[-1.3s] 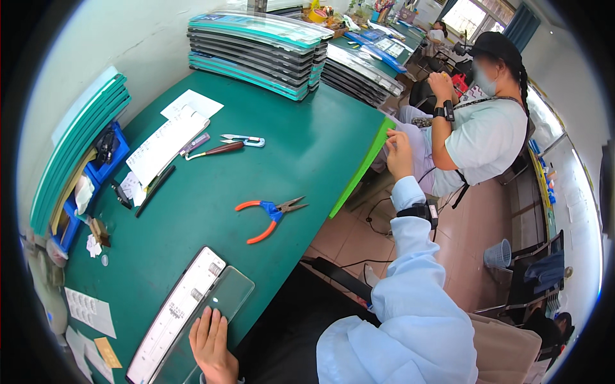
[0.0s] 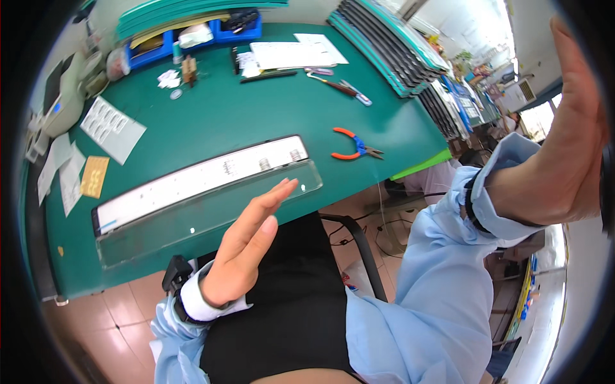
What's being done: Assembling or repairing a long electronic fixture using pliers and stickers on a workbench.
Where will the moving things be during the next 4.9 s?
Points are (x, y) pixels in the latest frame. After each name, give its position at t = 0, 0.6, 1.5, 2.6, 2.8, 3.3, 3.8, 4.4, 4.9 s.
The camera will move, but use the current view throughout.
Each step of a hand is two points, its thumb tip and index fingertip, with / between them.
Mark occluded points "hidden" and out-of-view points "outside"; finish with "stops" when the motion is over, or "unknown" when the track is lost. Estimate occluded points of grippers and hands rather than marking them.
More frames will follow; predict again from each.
long black case with white insert and clear lid: (207, 197) (207, 197) (207, 197) (207, 197) (207, 197) (239, 178) (274, 171) (253, 186) (250, 183)
thin clear fishing line: (381, 204) (351, 210) (293, 222) hidden hidden hidden hidden hidden (149, 228)
left hand: (270, 219)/(292, 188) (261, 231)/(274, 250) (284, 219)/(336, 252) (177, 212)/(192, 215) (170, 219)/(183, 221) (117, 248)/(112, 250) (139, 246)/(142, 227) (151, 250)/(140, 241) (155, 253)/(141, 247)

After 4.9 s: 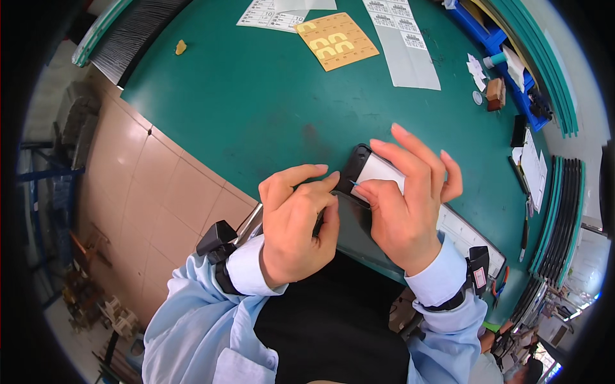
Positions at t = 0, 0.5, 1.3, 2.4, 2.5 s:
long black case with white insert and clear lid: (444, 240) (445, 242) (440, 240) (408, 232) (408, 232)
left hand: (323, 203)/(332, 197) (325, 199)/(333, 200) (326, 200)/(351, 184) (232, 135)/(261, 125) (232, 136)/(263, 124)
right hand: (369, 185)/(375, 196) (371, 185)/(378, 202) (375, 192)/(378, 187) (494, 193)/(501, 194) (496, 196)/(503, 198)

